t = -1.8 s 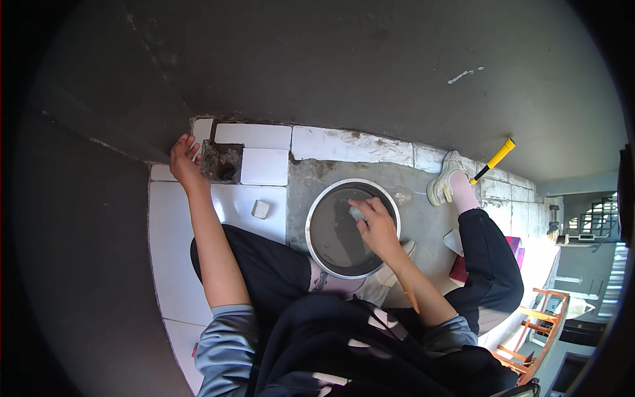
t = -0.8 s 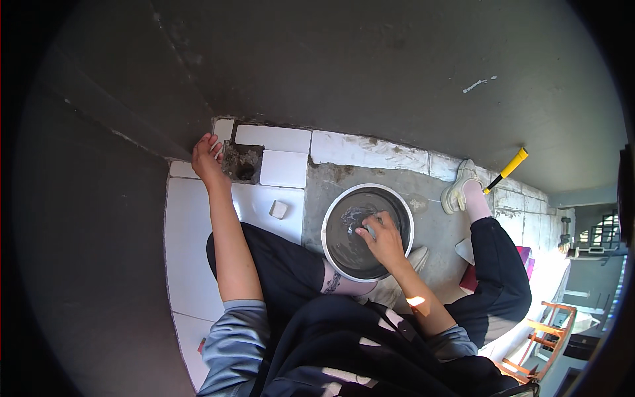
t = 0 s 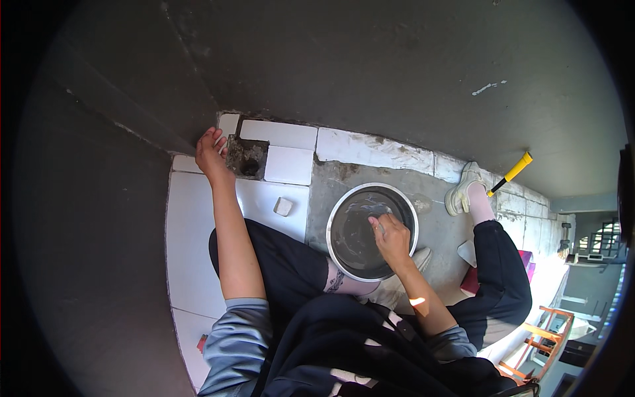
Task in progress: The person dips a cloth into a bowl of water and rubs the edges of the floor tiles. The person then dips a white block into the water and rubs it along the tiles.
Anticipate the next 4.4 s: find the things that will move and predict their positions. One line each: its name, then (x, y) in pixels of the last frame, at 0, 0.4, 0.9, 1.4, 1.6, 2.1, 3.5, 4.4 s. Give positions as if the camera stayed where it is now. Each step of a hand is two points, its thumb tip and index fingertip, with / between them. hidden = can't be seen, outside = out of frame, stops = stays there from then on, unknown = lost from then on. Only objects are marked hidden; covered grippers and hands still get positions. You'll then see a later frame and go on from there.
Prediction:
right hand: (369, 223)/(378, 227) (364, 238)/(362, 230) (369, 220)/(379, 227) (370, 220)/(375, 211) (369, 227)/(370, 216) (372, 212)/(368, 208) (373, 217)/(374, 212) (372, 220)/(372, 213)

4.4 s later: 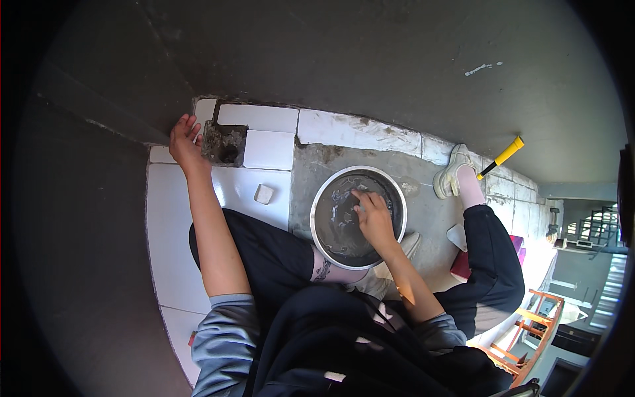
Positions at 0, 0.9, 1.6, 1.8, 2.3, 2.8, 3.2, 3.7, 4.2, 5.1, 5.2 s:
small grey cloth: (362, 207) (382, 197) (309, 124) (258, 116) (225, 111) (253, 125) (282, 130) (306, 123) (260, 124) (298, 132) (303, 133)
right hand: (358, 204)/(358, 197) (376, 188)/(376, 202) (305, 131)/(305, 113) (261, 125)/(251, 111) (231, 120)/(228, 115) (262, 125)/(248, 126) (298, 132)/(281, 135) (316, 128)/(303, 121) (265, 128)/(256, 123) (313, 135)/(299, 139) (318, 135)/(304, 139)

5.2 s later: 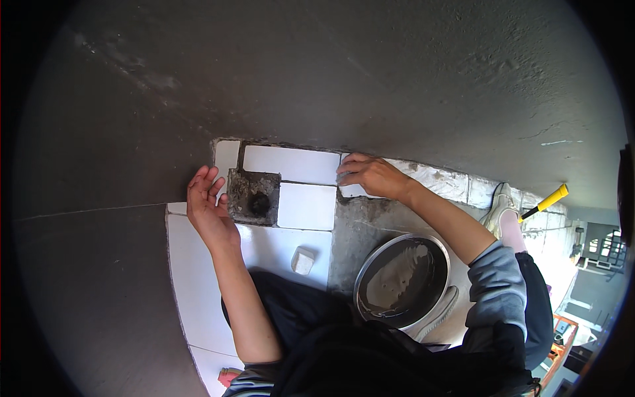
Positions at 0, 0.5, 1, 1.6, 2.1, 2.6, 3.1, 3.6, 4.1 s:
small grey cloth: (343, 177) (298, 168) (318, 159) (367, 165) (286, 161) (319, 176) (364, 177) (402, 256) (405, 258)
right hand: (361, 180)/(345, 184) (309, 172)/(295, 165) (324, 168)/(325, 161) (372, 175)/(369, 167) (297, 167)/(288, 164) (336, 180)/(318, 181) (370, 181)/(362, 170) (397, 263)/(400, 248) (405, 255)/(402, 249)

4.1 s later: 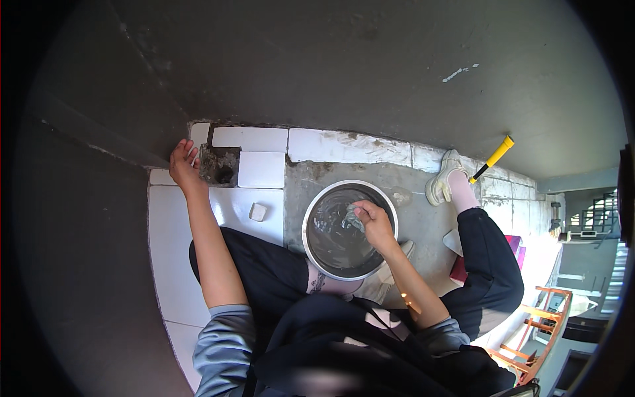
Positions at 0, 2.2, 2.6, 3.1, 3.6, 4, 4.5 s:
small grey cloth: (355, 215) hidden (367, 209) (262, 139) (220, 140) (247, 144) (288, 148)
right hand: (355, 211)/(352, 208) (366, 197)/(367, 216) (354, 201)/(357, 213) (265, 149)/(259, 130) (233, 144)/(221, 142) (261, 143)/(247, 146) (304, 149)/(289, 153)

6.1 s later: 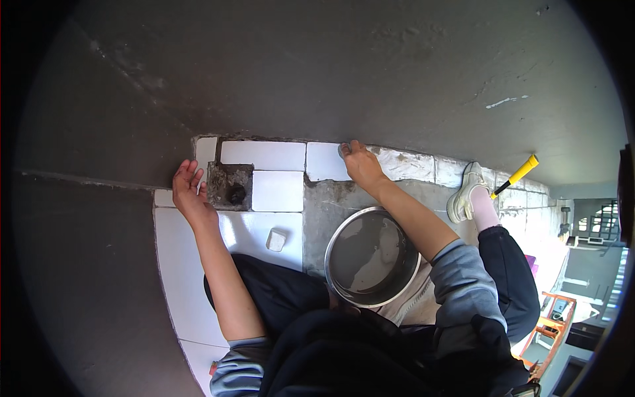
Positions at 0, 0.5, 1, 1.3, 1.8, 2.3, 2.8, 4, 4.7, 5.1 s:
small grey cloth: (345, 151) (375, 154) (424, 165) (416, 215) (365, 247) (370, 240) (374, 233) (371, 236) (374, 234) (379, 231)
left hand: (180, 169)/(186, 160) (180, 168)/(185, 161) (185, 163)/(190, 156) (183, 164)/(186, 159) (200, 185)/(202, 176) (314, 235)/(311, 226) (323, 236)/(316, 224) stops
right hand: (350, 158)/(349, 149) (380, 164)/(377, 151) (426, 165)/(425, 160) (430, 211)/(420, 199) (367, 255)/(369, 239) (367, 247)/(368, 233) (368, 235)/(375, 230) (371, 241)/(371, 232) (369, 242)/(370, 235) (374, 230)/(377, 230)

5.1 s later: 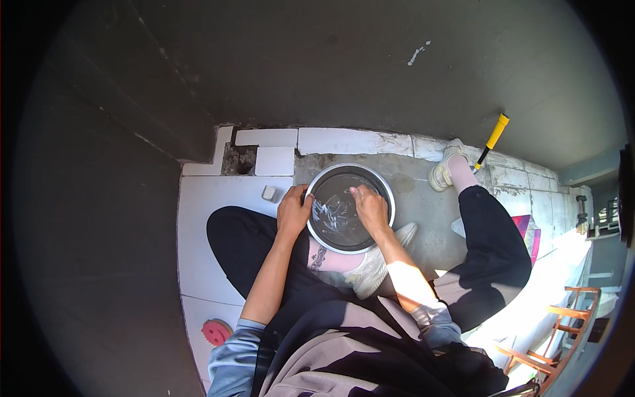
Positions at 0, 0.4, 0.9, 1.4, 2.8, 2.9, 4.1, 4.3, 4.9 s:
small grey cloth: (358, 194) (353, 197) (348, 206) (355, 199) (352, 201) (351, 204) (351, 206) (356, 194) (365, 187)
right hand: (352, 191)/(358, 194) (356, 183)/(346, 188) (348, 208)/(346, 200) (348, 202)/(346, 197) (349, 200)/(350, 193) (348, 203)/(348, 196) (350, 206)/(345, 199) (347, 191)/(351, 189) (355, 179)/(358, 190)

